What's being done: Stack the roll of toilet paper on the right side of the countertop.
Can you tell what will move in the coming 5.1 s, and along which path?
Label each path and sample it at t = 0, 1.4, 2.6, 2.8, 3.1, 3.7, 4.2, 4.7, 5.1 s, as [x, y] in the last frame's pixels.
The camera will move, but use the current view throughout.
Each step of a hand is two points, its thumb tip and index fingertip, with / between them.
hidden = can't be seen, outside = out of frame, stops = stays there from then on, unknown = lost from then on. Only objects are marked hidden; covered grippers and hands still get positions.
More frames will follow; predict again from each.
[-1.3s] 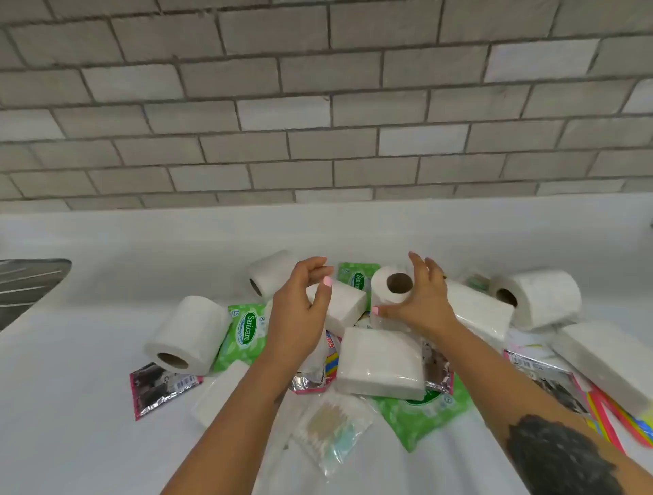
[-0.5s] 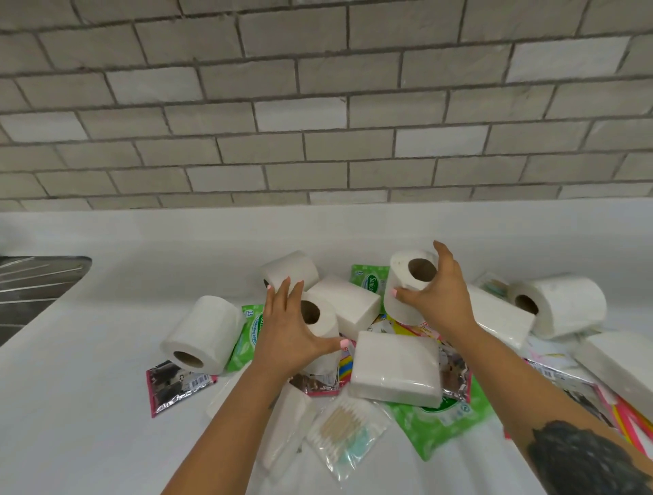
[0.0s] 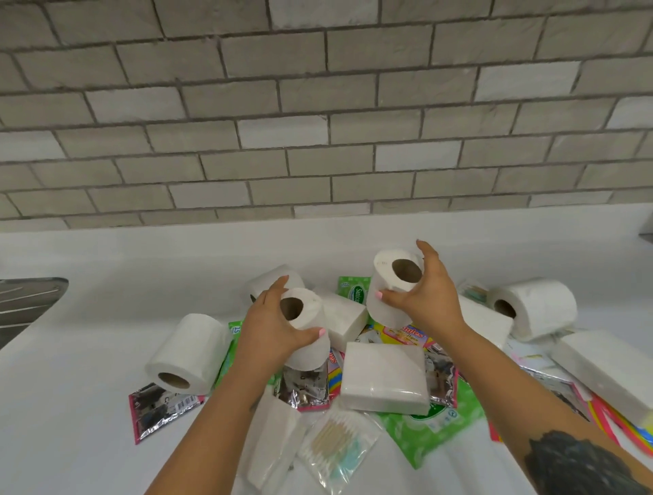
white toilet paper roll: [395, 286] [534, 236] [511, 243] [512, 242] [510, 245] [516, 240] stops
white toilet paper roll: [305, 327] [517, 229] [502, 232] [502, 232] [495, 236] [497, 234] [492, 236] stops
left hand: [325, 330]/[286, 272] [539, 231]/[505, 181] [533, 237]/[504, 208] [536, 239]/[500, 204] [520, 238]/[489, 207] [530, 224]/[497, 202] [537, 211]/[518, 194] [576, 302]/[529, 259] [558, 326]/[526, 283]
right hand: [378, 291]/[417, 239] [554, 228]/[587, 184] [522, 240]/[538, 210] [525, 244]/[542, 210] [528, 246]/[541, 216] [533, 232]/[552, 206] [565, 222]/[590, 192] [576, 253]/[602, 224] [589, 267]/[609, 240]

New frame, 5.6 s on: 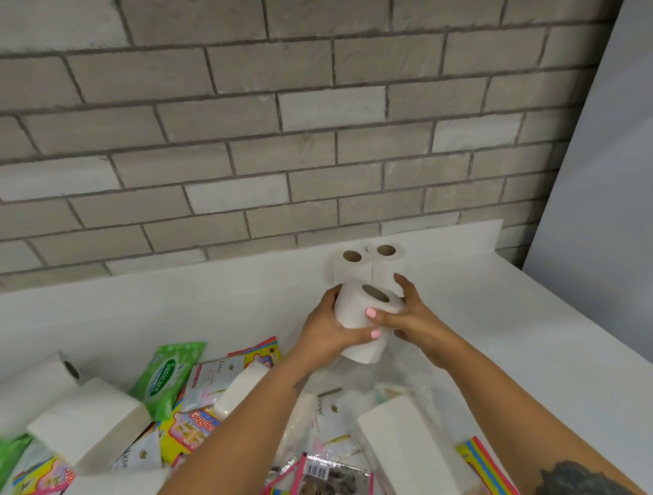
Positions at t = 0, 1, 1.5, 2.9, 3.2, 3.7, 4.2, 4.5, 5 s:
white toilet paper roll: [366, 319] [367, 297] [366, 292] [324, 305] [324, 305] [324, 305] [324, 305] [324, 305] [350, 299]
white toilet paper roll: [36, 393] [36, 393] [36, 393] [36, 393] [82, 380] [76, 375] [106, 327] [187, 311] [326, 286]
left hand: [383, 332]/[354, 287] [378, 313]/[367, 284] [380, 312]/[359, 277] [76, 361]/[60, 328] [55, 387]/[36, 342] [42, 400]/[25, 347] [56, 362]/[47, 300] [169, 346]/[154, 290] [327, 324]/[312, 264]
right hand: [365, 312]/[390, 272] [356, 307]/[367, 277] [353, 299]/[362, 265] [119, 333]/[143, 293] [87, 347]/[115, 307] [77, 357]/[112, 317] [22, 376]/[114, 297] [114, 347]/[183, 275] [298, 304]/[325, 257]

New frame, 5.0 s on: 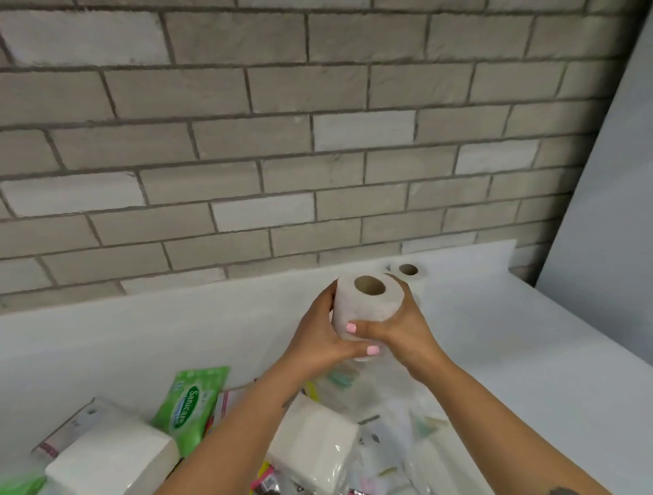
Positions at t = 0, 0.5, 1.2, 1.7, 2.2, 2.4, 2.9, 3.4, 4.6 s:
white toilet paper roll: [384, 321] [401, 316] [395, 314] [397, 313] [398, 314] [393, 318] stops
white toilet paper roll: [367, 309] [462, 315] [429, 314] [427, 307] [430, 303] [430, 310] stops
left hand: [377, 350]/[362, 288] [409, 328]/[398, 291] [405, 319]/[395, 300] [405, 320]/[394, 298] [404, 308]/[388, 288] [394, 299]/[380, 278] [279, 315]/[267, 288] [9, 439]/outside outside
right hand: [348, 330]/[369, 280] [449, 325]/[457, 290] [424, 328]/[426, 307] [424, 324]/[426, 292] [423, 300]/[442, 270] [417, 294]/[424, 268] [324, 302]/[332, 276] [107, 385]/[122, 345] outside/[20, 389]

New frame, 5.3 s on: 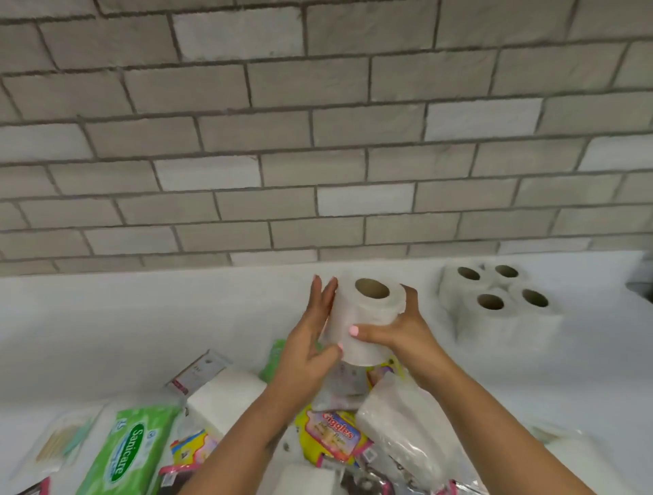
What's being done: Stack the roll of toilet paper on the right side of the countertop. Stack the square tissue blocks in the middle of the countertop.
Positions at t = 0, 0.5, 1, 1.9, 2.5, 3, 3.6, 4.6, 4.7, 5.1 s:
white toilet paper roll: [365, 318] [483, 275] [516, 259] [507, 263] stops
white wrapped tissue block: [592, 467] [592, 467] [592, 467] [592, 467] [592, 467] outside outside [435, 323] [421, 311] [403, 307]
white wrapped tissue block: [410, 429] [410, 429] [410, 429] [410, 429] [410, 429] [410, 429] [415, 438] [379, 344] [370, 337] [356, 322]
left hand: [346, 344]/[325, 280] [497, 297]/[467, 257] [532, 280]/[513, 246] [514, 284]/[468, 251] [517, 347]/[492, 305] [494, 389]/[474, 340] [480, 440]/[413, 361] [401, 346]/[363, 295] [392, 340]/[354, 292] [374, 327]/[341, 284]
right hand: [345, 337]/[380, 289] [490, 286]/[493, 248] [513, 268]/[525, 237] [525, 275]/[551, 246] [568, 359]/[593, 331] outside/[558, 423] outside/[560, 422] [417, 318]/[441, 279] [403, 311]/[424, 276] [387, 306]/[408, 281]

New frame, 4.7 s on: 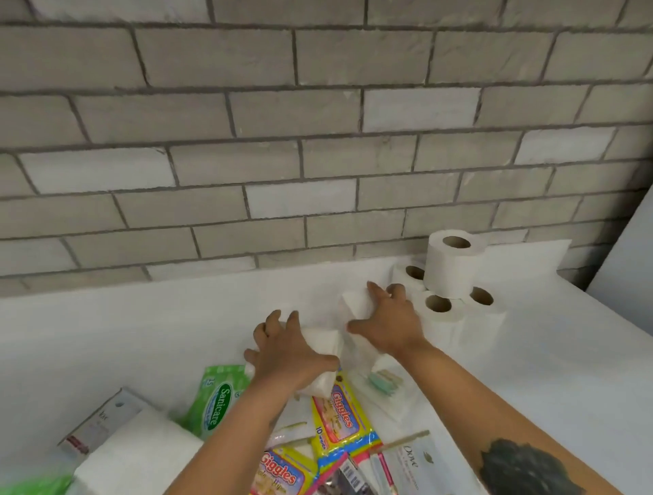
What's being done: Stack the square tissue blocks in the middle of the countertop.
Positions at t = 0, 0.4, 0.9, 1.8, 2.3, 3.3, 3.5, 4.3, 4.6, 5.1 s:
white wrapped tissue block: [367, 322] [352, 316] [353, 312] [362, 308] [368, 303] [364, 301] [362, 299] [361, 314] stops
white wrapped tissue block: [311, 359] [298, 343] [317, 333] [321, 314] [326, 310] [324, 307] [324, 306] [321, 315] stops
white wrapped tissue block: [138, 455] [138, 455] [138, 455] [138, 455] [138, 455] [138, 455] [138, 455] [138, 455] [138, 455] [178, 445]
left hand: [336, 359]/[295, 306] [318, 343]/[280, 296] [327, 353]/[315, 286] [332, 336]/[319, 295] [336, 331]/[323, 292] [330, 328]/[323, 291] [330, 327]/[324, 291] [296, 335]/[293, 305] [237, 365]/[237, 336] [108, 436]/[124, 396]
right hand: [348, 324]/[370, 281] [334, 314]/[356, 284] [358, 332]/[355, 324] [356, 326]/[357, 310] [362, 321]/[362, 301] [359, 322]/[357, 297] [361, 323]/[357, 297] [340, 334]/[343, 294] [297, 357]/[298, 313] outside/[154, 408]

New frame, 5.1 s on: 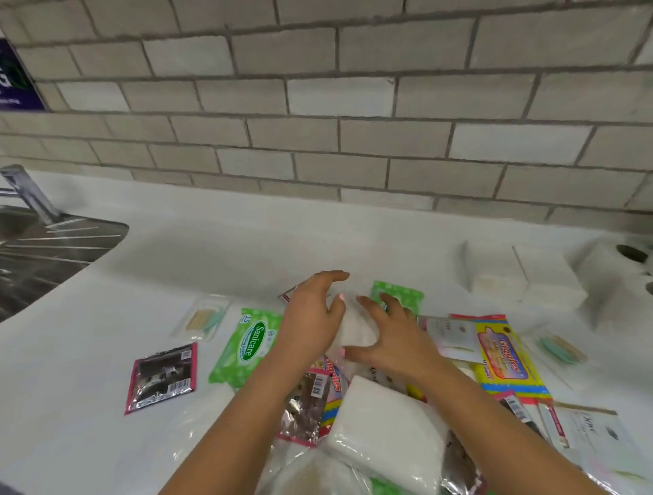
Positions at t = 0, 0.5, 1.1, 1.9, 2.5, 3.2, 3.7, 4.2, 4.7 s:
white wrapped tissue block: [352, 329] [355, 327] [434, 323] [489, 283] [553, 252] [532, 256] [535, 256] stops
white wrapped tissue block: [388, 434] [388, 434] [399, 434] [411, 343] [463, 275] [462, 254] [485, 255] [491, 254] [491, 255]
left hand: [339, 294]/[348, 271] [335, 311]/[348, 285] [388, 470]/[424, 377] [419, 363]/[432, 302] [502, 275]/[476, 240] [500, 244]/[449, 217] [519, 235]/[472, 222] [518, 283]/[495, 224] [496, 272]/[500, 222]
right hand: [338, 349]/[356, 290] [343, 361]/[360, 296] [417, 358]/[451, 301] [481, 312]/[522, 262] [551, 262]/[582, 225] [537, 241]/[556, 228] [538, 270]/[549, 239] [548, 272]/[551, 240] [548, 270]/[551, 239]

